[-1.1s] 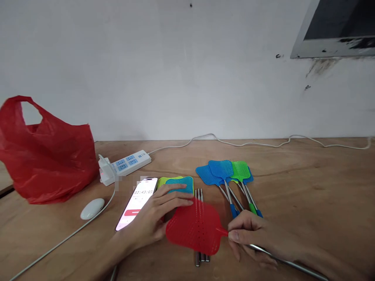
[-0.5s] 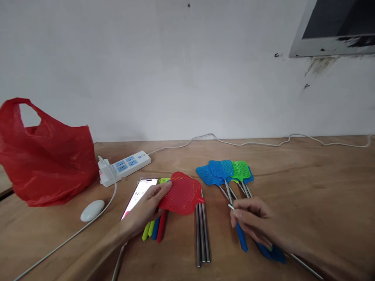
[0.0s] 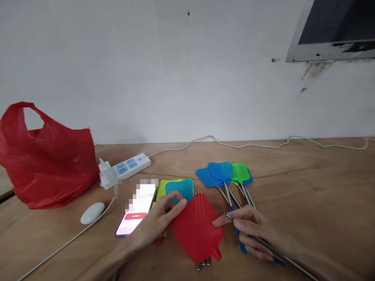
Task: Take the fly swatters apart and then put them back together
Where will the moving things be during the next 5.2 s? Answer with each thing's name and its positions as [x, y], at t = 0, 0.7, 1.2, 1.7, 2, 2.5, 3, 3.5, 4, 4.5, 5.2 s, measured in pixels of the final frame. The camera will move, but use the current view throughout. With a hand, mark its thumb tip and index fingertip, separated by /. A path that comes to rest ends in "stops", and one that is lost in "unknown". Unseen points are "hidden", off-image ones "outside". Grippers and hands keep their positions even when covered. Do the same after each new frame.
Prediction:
red swatter head: [196, 228] [176, 190] stops
metal rod: [273, 250] [269, 239] [268, 238] [251, 229] [234, 218] [208, 227] stops
blue swatter head: [221, 171] [221, 171] [221, 171] [221, 171] [221, 171] [221, 171] [221, 171] [208, 151] [245, 151] [260, 171] [239, 179]
metal rod: [228, 195] [228, 195] [228, 195] [228, 195] [228, 195] [228, 195] [228, 195] [228, 187] [238, 190] [230, 196] [205, 197]
blue handle grip: [241, 241] [241, 241] [241, 241] [241, 241] [241, 241] [241, 241] [247, 240] [250, 222] [232, 225] [207, 221] [185, 210]
left hand: [189, 201]/[184, 211] [169, 187]/[171, 188] [170, 194]/[169, 189] [181, 209]/[186, 201] [181, 209]/[186, 201] [185, 216]/[191, 211] [190, 232]/[201, 225] [190, 233]/[198, 231] [189, 224]/[195, 226] [191, 217]/[192, 227] [189, 210]/[188, 220]
right hand: [232, 218]/[214, 227] [232, 199]/[224, 209] [232, 196]/[236, 219] [241, 184]/[235, 198] [230, 195]/[222, 185] [228, 205]/[221, 197] [234, 208]/[226, 199] [234, 194]/[232, 184] [240, 184]/[233, 194] [240, 184]/[232, 187] [253, 178]/[257, 161]

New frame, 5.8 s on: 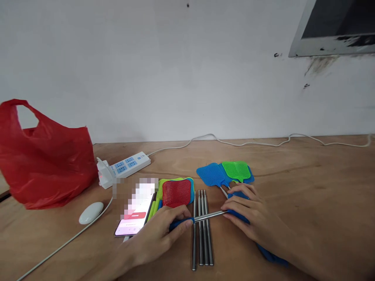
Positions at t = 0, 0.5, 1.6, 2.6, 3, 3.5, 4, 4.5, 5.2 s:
blue swatter head: [239, 206] [257, 191] [258, 196] [263, 205] [265, 200] [262, 208] [248, 213] [244, 206] [255, 174]
metal rod: [209, 215] [210, 215] [210, 225] [208, 229] [209, 228] [202, 221] [200, 221] [198, 218] [211, 206]
blue handle grip: [179, 223] hidden [121, 248] [124, 254] [119, 257] [162, 233] [177, 228] [178, 225] [193, 221]
left hand: [191, 221]/[189, 227] [194, 225]/[189, 230] [199, 227]/[194, 242] [200, 232]/[196, 242] [198, 233]/[193, 245] [174, 232]/[165, 240] [181, 234]/[176, 234] [187, 225]/[182, 226] [204, 230]/[194, 240]
right hand: [226, 210]/[222, 212] [229, 206]/[227, 214] [231, 218]/[229, 228] [229, 222]/[227, 234] [231, 216]/[230, 228] [257, 187]/[252, 174] [246, 197]/[245, 184] [238, 191]/[238, 179] [221, 189]/[219, 202]

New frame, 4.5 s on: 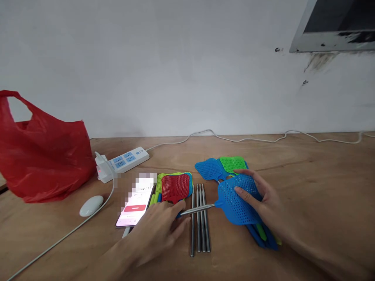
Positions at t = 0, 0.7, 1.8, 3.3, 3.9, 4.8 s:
blue swatter head: [240, 199] [251, 169] [245, 167] [215, 164] [219, 167] [218, 168]
metal rod: [197, 209] [210, 198] [214, 199] [245, 225] [247, 227] [247, 228]
blue handle grip: [177, 216] [191, 212] [203, 212] [171, 191] [168, 218] [165, 228]
left hand: [186, 216]/[181, 217] [202, 221]/[193, 229] [207, 212]/[198, 229] [174, 190]/[174, 188] [173, 193]/[170, 198] [180, 199]/[167, 203]
right hand: [235, 184]/[235, 173] [219, 182]/[217, 194] [222, 179]/[222, 186] [223, 182]/[220, 195] [229, 181]/[231, 201] [227, 183]/[222, 196]

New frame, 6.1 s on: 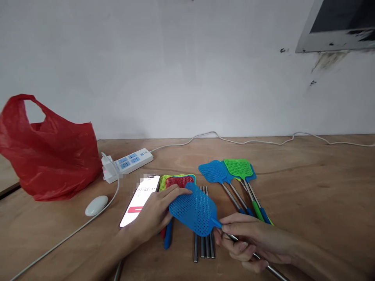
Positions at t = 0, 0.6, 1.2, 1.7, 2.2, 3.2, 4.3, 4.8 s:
metal rod: [196, 244] [196, 244] [196, 244] [196, 244] [196, 244] [196, 244] [197, 226] [199, 222]
blue swatter head: [194, 209] [186, 191] [197, 203] [183, 182] [182, 187] stops
metal rod: [257, 256] [269, 254] [255, 237] [255, 229] [248, 228] [214, 223] stops
blue swatter head with metal rod: [213, 172] [213, 172] [213, 172] [213, 172] [213, 172] [213, 172] [218, 158] [226, 163]
blue handle grip: [241, 212] [241, 212] [241, 212] [241, 212] [241, 212] [241, 212] [259, 242] [248, 247]
left hand: [178, 203]/[192, 195] [175, 184]/[174, 193] [185, 190]/[187, 186] [176, 182]/[177, 178] [171, 186]/[174, 183] [185, 210]/[191, 197] [194, 227]/[202, 227] [193, 223]/[205, 217]
right hand: [221, 231]/[221, 244] [214, 215]/[231, 232] [223, 204]/[213, 206] [228, 185]/[224, 195] [228, 185]/[223, 196] [231, 197]/[225, 187] [231, 186]/[226, 182] [232, 181]/[227, 189]

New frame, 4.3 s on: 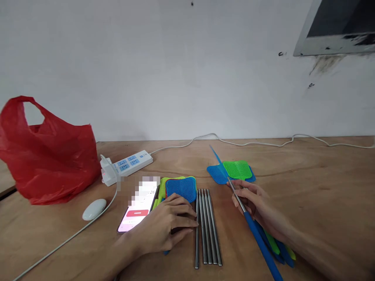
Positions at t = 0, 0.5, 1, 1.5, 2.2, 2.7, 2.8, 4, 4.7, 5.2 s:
blue swatter head with metal rod: [219, 160] [227, 165] [245, 168] [254, 169] [240, 169] [241, 193] [239, 191] [266, 194] [267, 196] [255, 201]
blue handle grip: [262, 246] [251, 252] [211, 245] [205, 238] [182, 206] [177, 210] [176, 212] [184, 211] [180, 214] [178, 216]
left hand: [194, 231]/[203, 231] [194, 227]/[206, 220] [195, 219]/[193, 230] [205, 248]/[199, 241] [188, 207]/[187, 214] [186, 209]/[175, 222] [185, 212]/[174, 225] [185, 213]/[177, 220] [185, 220]/[177, 227] [183, 217]/[172, 223]
right hand: [231, 189]/[227, 184] [232, 184]/[228, 192] [234, 182]/[229, 186] [234, 186]/[233, 190] [231, 199]/[222, 201] [230, 198]/[222, 189] [226, 200]/[221, 197] [235, 203]/[232, 215] [233, 208]/[235, 218] [238, 210]/[236, 216]

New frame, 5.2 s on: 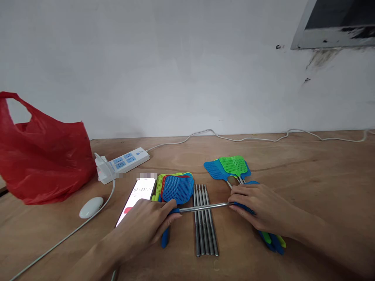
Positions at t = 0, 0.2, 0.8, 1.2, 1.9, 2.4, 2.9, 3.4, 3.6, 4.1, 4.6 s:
blue swatter head with metal rod: [249, 196] [251, 191] [242, 196] [239, 212] [270, 202] [241, 212] [241, 211] [259, 199] [260, 191] [234, 164] [225, 170]
blue handle grip: [175, 212] [175, 212] [187, 213] [183, 214] [195, 222] [181, 219] [180, 220] [192, 220] [193, 227] [176, 223] [177, 238]
left hand: [180, 213]/[170, 218] [180, 213]/[170, 219] [188, 217]/[180, 220] [187, 216]/[179, 221] [198, 228]/[189, 232] [187, 219]/[180, 225] [186, 221]/[181, 228] [193, 225]/[195, 227] [193, 232]/[192, 240] [187, 214]/[184, 218] [186, 214]/[183, 210]
right hand: [233, 204]/[231, 210] [231, 203]/[231, 215] [221, 209]/[218, 209] [230, 238]/[218, 207] [226, 225]/[220, 215] [251, 232]/[220, 192] [246, 227]/[218, 190] [215, 215]/[213, 215] [221, 213]/[220, 220] [240, 191]/[223, 196] [235, 196]/[220, 196]

